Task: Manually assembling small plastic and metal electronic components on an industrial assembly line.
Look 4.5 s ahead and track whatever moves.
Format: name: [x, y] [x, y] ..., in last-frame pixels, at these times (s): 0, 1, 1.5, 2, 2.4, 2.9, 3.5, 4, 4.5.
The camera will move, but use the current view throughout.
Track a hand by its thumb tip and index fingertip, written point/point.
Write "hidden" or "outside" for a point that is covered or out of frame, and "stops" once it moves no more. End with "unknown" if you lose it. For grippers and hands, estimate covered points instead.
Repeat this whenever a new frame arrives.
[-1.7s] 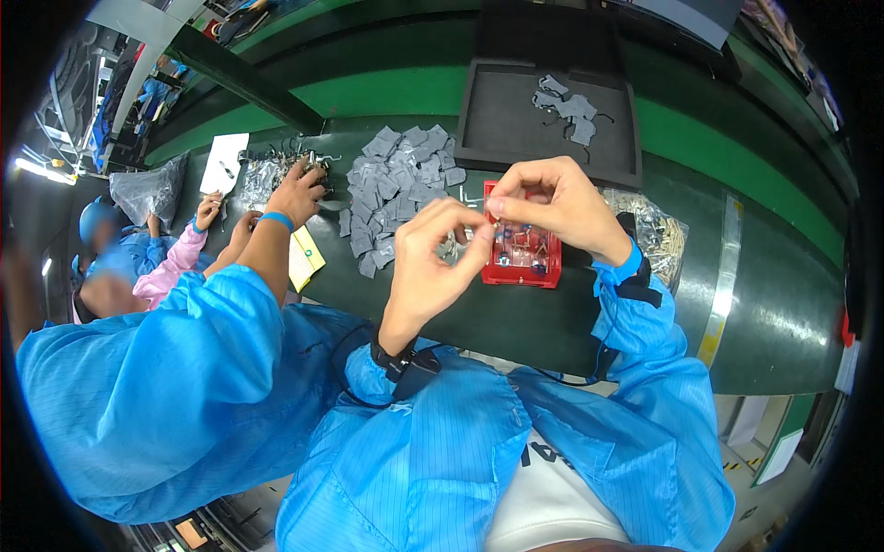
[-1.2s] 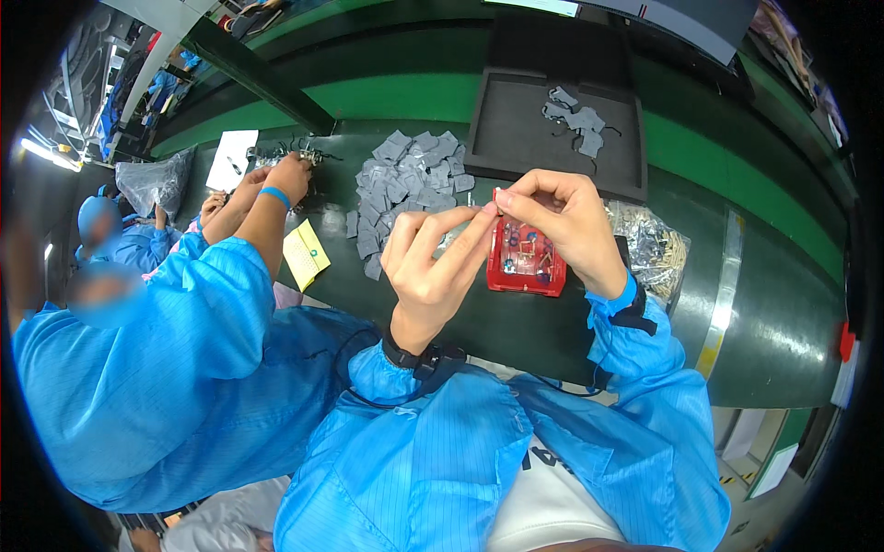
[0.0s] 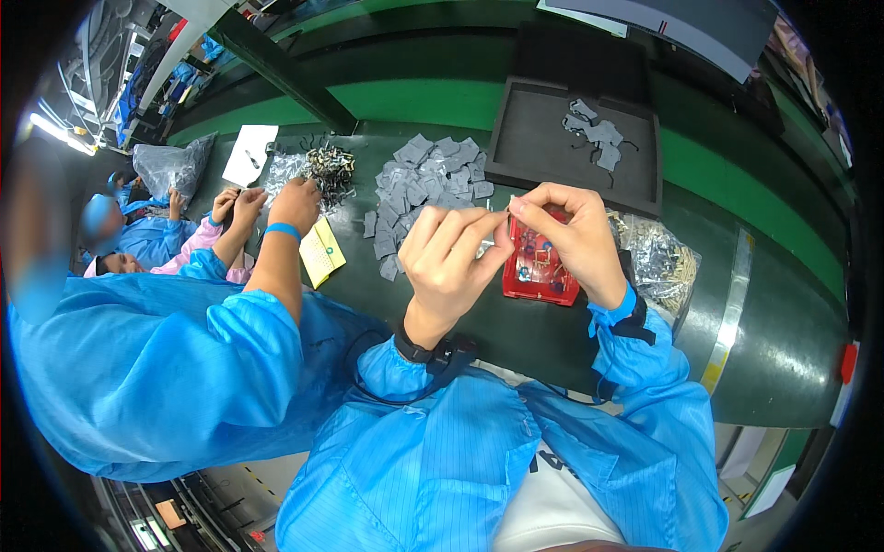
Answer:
black flex cable with metal ends: [508, 208] [552, 184] [519, 208] [522, 209] [523, 206] [539, 223] [569, 195] [524, 215] [519, 211]
left hand: [491, 225]/[499, 215] [537, 236]/[540, 221] [510, 208]/[512, 209] [506, 207]/[505, 211] [511, 224]/[510, 204] [524, 232]/[528, 216] [550, 269]/[553, 261] [500, 204]/[513, 200] [498, 201]/[503, 197]
right hand: [517, 207]/[514, 215] [578, 173]/[565, 172] [541, 206]/[532, 204] [532, 218]/[533, 214] [540, 219]/[538, 206] [553, 229]/[552, 216] [585, 202]/[584, 201] [546, 228]/[546, 221] [536, 222]/[524, 216]

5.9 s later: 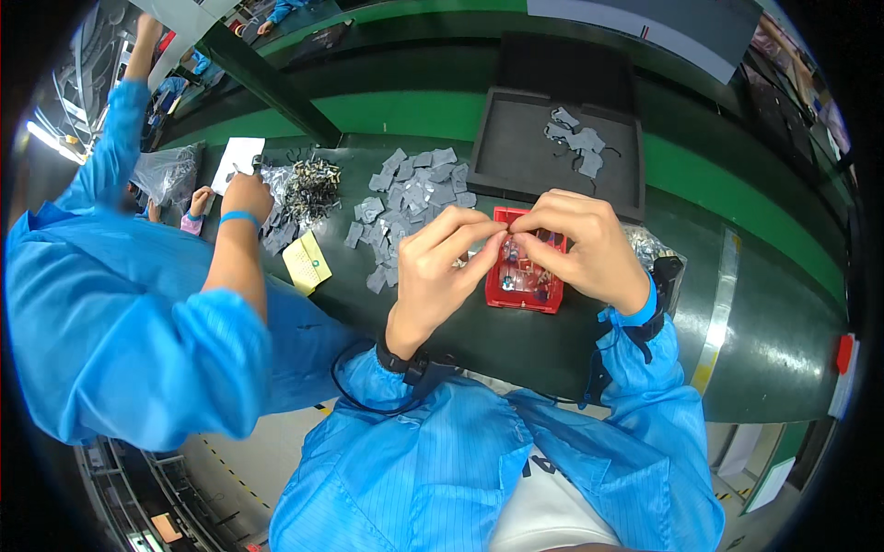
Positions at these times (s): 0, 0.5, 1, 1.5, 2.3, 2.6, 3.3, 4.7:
black flex cable with metal ends: [508, 232] [514, 230] [530, 253] [536, 208] [580, 170] [621, 165] [617, 161] [598, 161]
flat gray plastic piece: hidden hidden hidden hidden [432, 126] [552, 130] [558, 146] [572, 152]
left hand: [493, 237]/[499, 224] [484, 234]/[484, 221] [513, 272]/[516, 252] [405, 199]/[390, 193] [446, 142]/[426, 108] [551, 139]/[554, 131] [558, 130]/[578, 137] [575, 160]/[569, 150]
right hand: [527, 242]/[526, 229] [531, 240]/[529, 225] [538, 260]/[541, 247] [559, 196]/[543, 203] [594, 170]/[585, 157] [620, 171]/[624, 145] [626, 159]/[627, 149] [607, 168]/[610, 152]

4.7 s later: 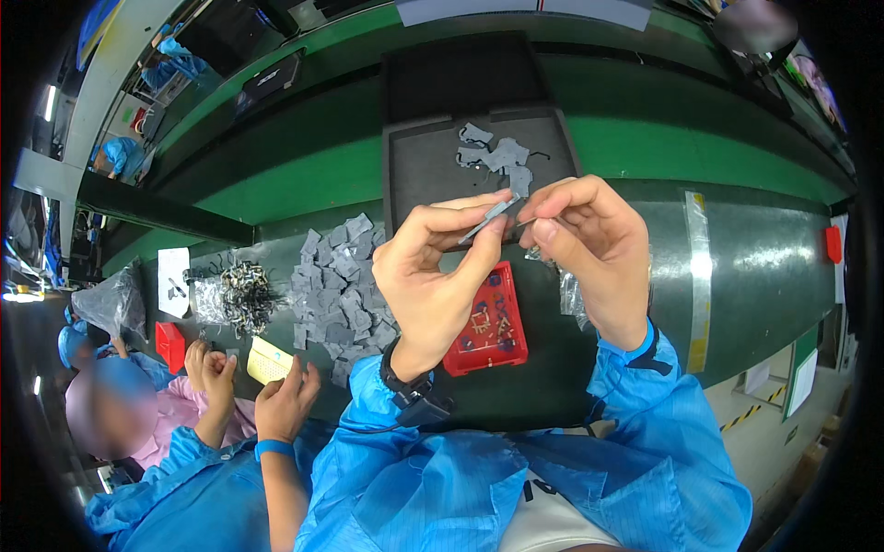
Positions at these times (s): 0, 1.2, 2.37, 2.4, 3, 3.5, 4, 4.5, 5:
black flex cable with metal ends: [525, 224] [533, 217] [518, 224] [517, 227] [530, 250] [515, 245] [520, 236] [511, 253] [523, 248]
flat gray plastic piece: [489, 217] [492, 208] [491, 206] [491, 206] [474, 224] [452, 206] [484, 215] [479, 227] [462, 225]
left hand: [495, 225]/[485, 216] [499, 237]/[493, 214] [495, 233]/[490, 216] [494, 232]/[490, 216] [471, 232]/[465, 202] [464, 210]/[453, 197] [493, 243]/[495, 225] [496, 257]/[497, 234] [463, 223]/[457, 166]
right hand: [538, 230]/[538, 204] [521, 230]/[557, 190] [517, 239]/[525, 225] [517, 238]/[525, 225] [546, 240]/[540, 227] [524, 245]/[543, 203] [504, 256]/[533, 203] [503, 265]/[510, 247] [526, 241]/[527, 228]

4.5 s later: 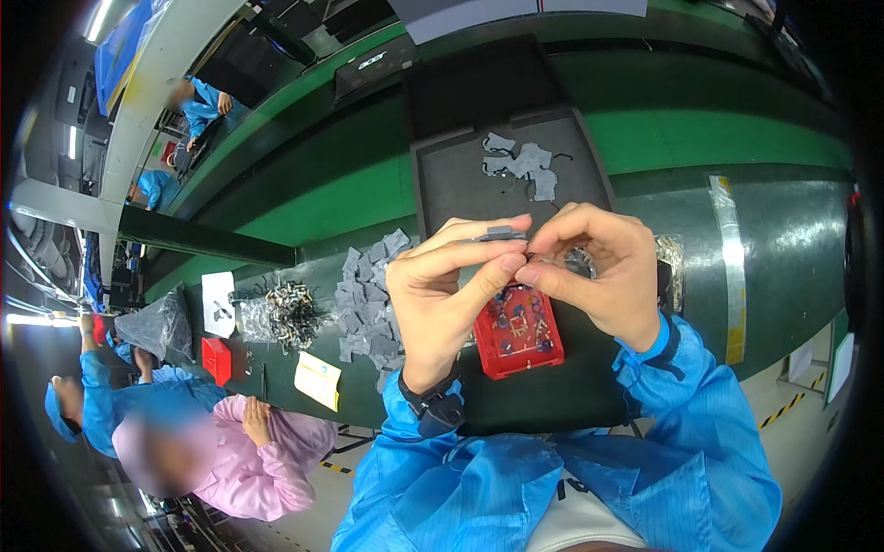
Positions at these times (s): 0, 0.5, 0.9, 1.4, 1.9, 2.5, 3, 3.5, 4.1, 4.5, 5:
black flex cable with metal ends: [532, 257] [543, 251] [541, 233] [536, 258] [532, 263] [536, 263] [536, 262] stops
flat gray plastic piece: [500, 235] [483, 234] [492, 206] [506, 215] [521, 220] stops
left hand: [519, 261]/[517, 239] [483, 232]/[473, 179] [481, 208]/[483, 194] [501, 229]/[498, 195] [509, 243]/[512, 210] [517, 243]/[519, 215] stops
right hand: [526, 268]/[531, 251] [545, 244]/[546, 231] [546, 223]/[537, 215] [542, 252]/[537, 240] [535, 256]/[531, 242] [542, 249]/[544, 248] [539, 255]/[539, 249] [539, 255]/[539, 249] [537, 248]/[536, 245] stops

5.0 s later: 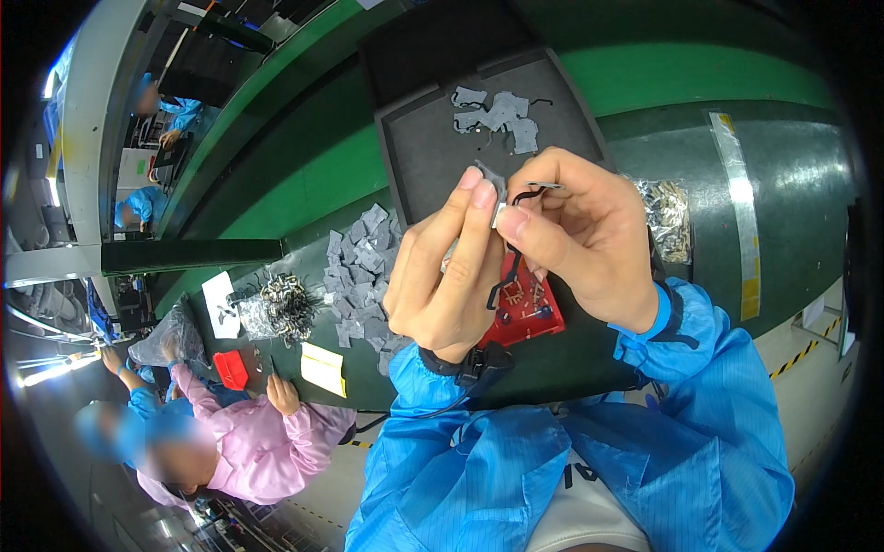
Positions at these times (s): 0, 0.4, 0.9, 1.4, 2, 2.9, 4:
black flex cable with metal ends: [510, 235] [510, 235] [511, 235] [511, 237] [511, 232] [526, 234] [501, 214]
left hand: [485, 210]/[481, 181] [484, 212]/[482, 183] [490, 212]/[484, 185] [494, 218]/[483, 189] [490, 215]/[484, 183] [494, 212]/[489, 186] [488, 202]/[487, 163]
right hand: [504, 223]/[502, 216] [503, 227]/[502, 215] [503, 229]/[502, 213] [502, 231]/[505, 216] [505, 226]/[508, 212] [508, 213]/[515, 206] [512, 202]/[507, 192]

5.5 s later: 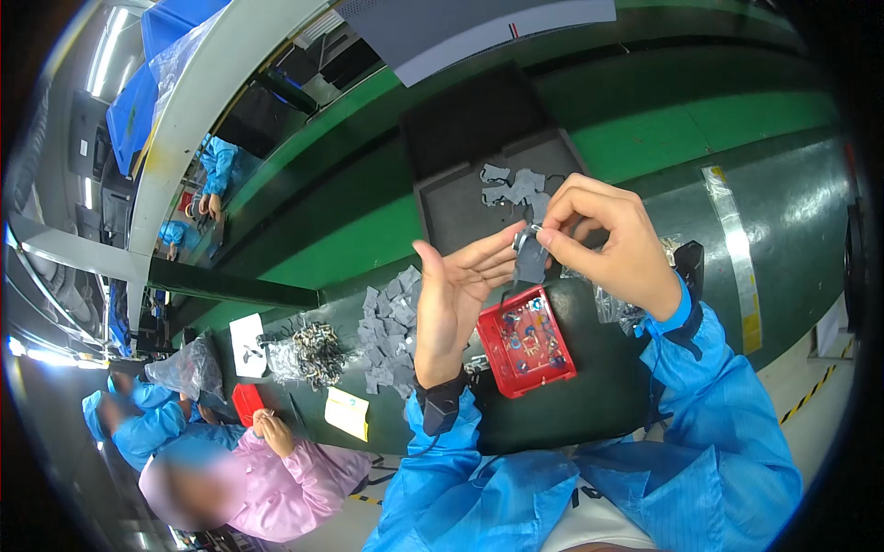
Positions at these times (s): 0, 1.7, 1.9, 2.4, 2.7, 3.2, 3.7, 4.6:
black flex cable with metal ends: [521, 244] [526, 274] [528, 279] [505, 269] [529, 266] hidden hidden hidden
flat gray plastic piece: [530, 259] [519, 273] [522, 279] [503, 262] [509, 266] [516, 267] [525, 281] [519, 284]
left hand: [454, 250]/[510, 225] [511, 279]/[514, 262] [512, 279]/[516, 265] [492, 270]/[481, 257] [500, 282]/[482, 269] [514, 295]/[500, 270] [524, 301]/[518, 283] [524, 294]/[506, 274]
right hand: [546, 236]/[553, 233] [545, 280]/[556, 268] [550, 283]/[558, 273] [571, 241]/[574, 231] [530, 277]/[527, 253] [533, 273]/[535, 259] [532, 281]/[529, 268] [531, 286]/[528, 269]

